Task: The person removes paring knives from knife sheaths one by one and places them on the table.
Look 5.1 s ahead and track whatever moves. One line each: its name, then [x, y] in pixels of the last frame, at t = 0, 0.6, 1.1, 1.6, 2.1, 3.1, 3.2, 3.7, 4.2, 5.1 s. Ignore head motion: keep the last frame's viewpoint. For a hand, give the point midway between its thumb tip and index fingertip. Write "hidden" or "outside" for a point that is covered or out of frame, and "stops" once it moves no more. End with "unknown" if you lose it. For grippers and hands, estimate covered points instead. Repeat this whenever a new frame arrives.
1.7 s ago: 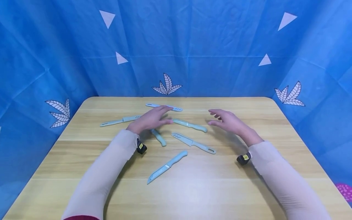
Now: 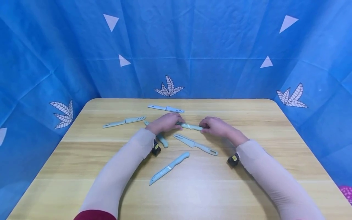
green-handled paring knife: [193, 127] [192, 127] [189, 125] [188, 125] [188, 128] [191, 134] stops
green knife sheath: [182, 125] [182, 126] [179, 125] [178, 125] [177, 126] [180, 130] [180, 130] [180, 132] [181, 131] [181, 128]
right hand: [198, 129] [198, 128] [196, 126] [193, 126] [190, 128] [188, 135] stops

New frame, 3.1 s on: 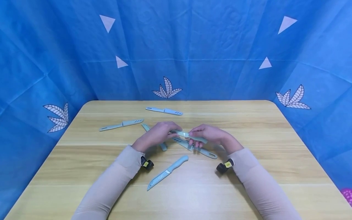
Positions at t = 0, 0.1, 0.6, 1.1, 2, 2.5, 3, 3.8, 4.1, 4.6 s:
left hand: [178, 133] [179, 134] [179, 135] [180, 131] [175, 126] stops

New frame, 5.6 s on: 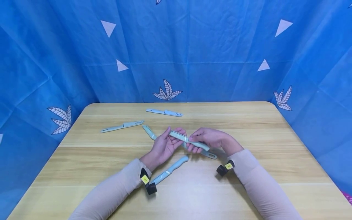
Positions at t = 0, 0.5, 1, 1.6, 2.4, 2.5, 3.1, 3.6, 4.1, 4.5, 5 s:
green-handled paring knife: [191, 141] [191, 142] [193, 142] [195, 142] [196, 142] [196, 142] [197, 141] [198, 139] [200, 136] [203, 133] [210, 130]
green knife sheath: [177, 135] [177, 136] [176, 135] [174, 135] [173, 133] [172, 133] [170, 132] [169, 130] [170, 129] [172, 127] [178, 126]
left hand: [173, 128] [173, 128] [171, 127] [169, 126] [167, 126] [167, 126] [165, 124] [163, 122] [164, 121] [168, 119] [174, 118]
right hand: [186, 144] [187, 145] [188, 145] [189, 145] [190, 145] [190, 145] [191, 143] [193, 142] [196, 139] [199, 136] [206, 131]

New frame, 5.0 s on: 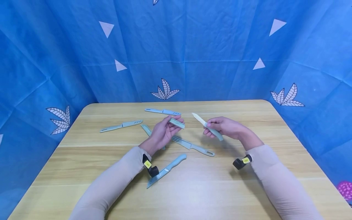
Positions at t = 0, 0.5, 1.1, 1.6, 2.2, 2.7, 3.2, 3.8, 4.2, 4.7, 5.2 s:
green-handled paring knife: [208, 126] [214, 122] [218, 119] [221, 118] [226, 119] [230, 120] [233, 123] [235, 124] stops
green knife sheath: [177, 123] [184, 123] [192, 122] [198, 121] [207, 121] [211, 125] [217, 128] [225, 131] [228, 132] [231, 133] [232, 133]
left hand: [173, 116] [179, 114] [189, 113] [195, 113] [205, 114] [210, 118] [216, 121] [224, 125] [227, 123] stops
right hand: [204, 128] [210, 124] [213, 120] [218, 118] [223, 118] [227, 118] [230, 121] [232, 123] stops

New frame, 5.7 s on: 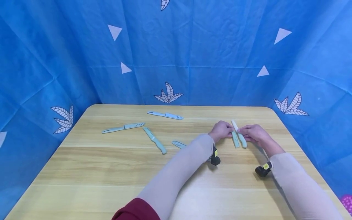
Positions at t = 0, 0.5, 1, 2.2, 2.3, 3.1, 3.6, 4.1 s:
left hand: [232, 130] [233, 133] [231, 131] [212, 121] [211, 121] [199, 121] [194, 126] [189, 135]
right hand: [236, 132] [237, 133] [238, 133] [238, 133] [238, 133] [237, 126] [229, 128] [220, 135]

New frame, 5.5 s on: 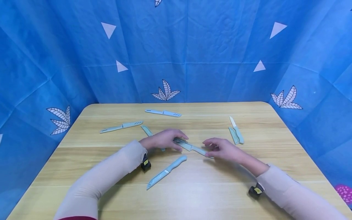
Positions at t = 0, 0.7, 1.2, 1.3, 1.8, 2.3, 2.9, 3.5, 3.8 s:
right hand: [202, 149] [200, 154] [201, 154] [202, 154] [202, 153] [203, 150] [199, 148] [195, 148] [193, 150]

